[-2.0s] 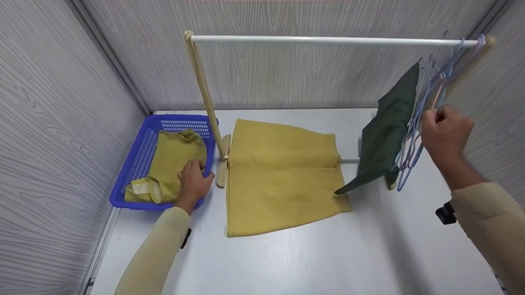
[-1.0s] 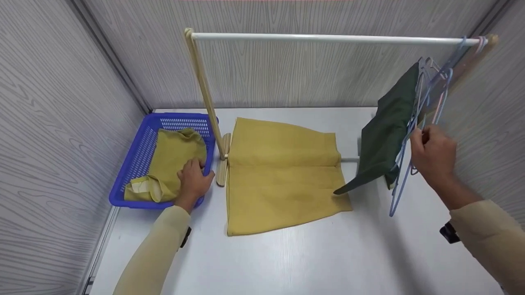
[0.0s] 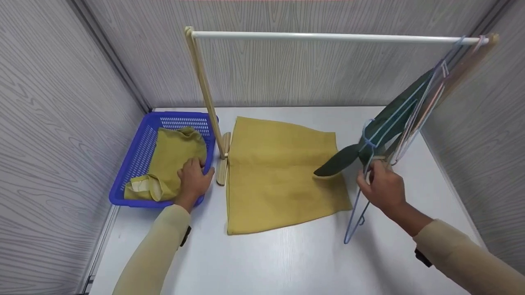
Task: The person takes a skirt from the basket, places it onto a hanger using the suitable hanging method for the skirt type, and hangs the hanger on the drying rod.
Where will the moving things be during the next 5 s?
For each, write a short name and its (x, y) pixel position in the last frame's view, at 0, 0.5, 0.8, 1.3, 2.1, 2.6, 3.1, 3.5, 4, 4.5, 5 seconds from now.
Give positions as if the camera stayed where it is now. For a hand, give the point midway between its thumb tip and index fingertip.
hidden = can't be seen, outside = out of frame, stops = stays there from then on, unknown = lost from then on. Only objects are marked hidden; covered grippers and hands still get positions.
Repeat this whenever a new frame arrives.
blue wire hanger: (365, 180) (339, 195) (328, 201) (301, 205) (319, 187) (345, 170) (352, 166) (352, 170) (357, 171) (349, 170) (351, 165)
left hand: (206, 162) (206, 162) (205, 163) (206, 163) (204, 160) (238, 165) (305, 208) (313, 210) (315, 209) (327, 201) (319, 194)
right hand: (361, 168) (332, 184) (321, 194) (305, 195) (324, 178) (344, 165) (355, 160) (353, 167) (360, 167) (353, 167) (354, 161)

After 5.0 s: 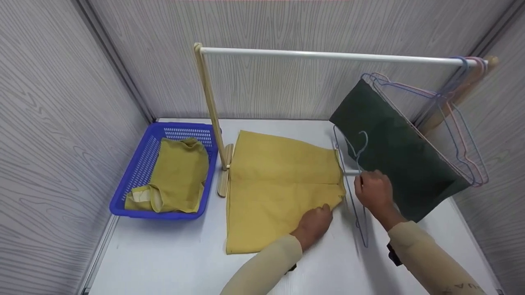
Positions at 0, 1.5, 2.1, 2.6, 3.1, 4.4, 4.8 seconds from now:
blue wire hanger: (354, 180) (337, 182) (334, 186) (324, 191) (321, 192) (317, 193) (309, 192)
left hand: (321, 209) (320, 194) (330, 215) (314, 212) (306, 176) (310, 173) (301, 169)
right hand: (357, 176) (338, 177) (330, 180) (321, 195) (317, 198) (328, 196) (329, 196)

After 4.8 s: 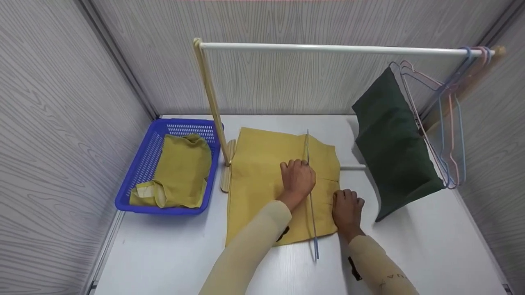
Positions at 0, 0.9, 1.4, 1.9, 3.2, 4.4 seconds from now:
mustard yellow skirt: (282, 187) (283, 187) (283, 188) (286, 188) (293, 183) hidden
blue wire hanger: (311, 187) (291, 184) (290, 182) (291, 181) (319, 159) hidden
left hand: (304, 164) (288, 159) (286, 159) (287, 157) (216, 160) unknown

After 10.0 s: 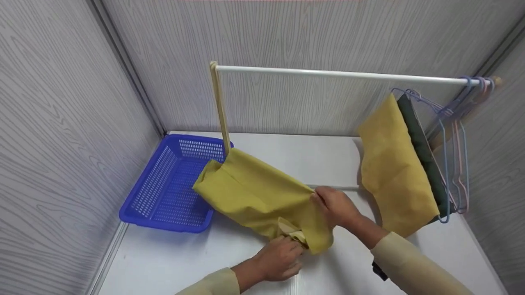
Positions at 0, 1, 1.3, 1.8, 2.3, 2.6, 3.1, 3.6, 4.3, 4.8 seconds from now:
olive yellow skirt with white label: (264, 201) (304, 231) (306, 231) (311, 235) (312, 240) (313, 240) (322, 239) (322, 242) (317, 237) hidden
left hand: (296, 252) (255, 195) (257, 197) (271, 196) (279, 202) (277, 199) (263, 195) (275, 203) (273, 198) unknown
right hand: (311, 195) (356, 232) (342, 223) (307, 199) (291, 202) (297, 201) (307, 195) (292, 202) (298, 197) unknown

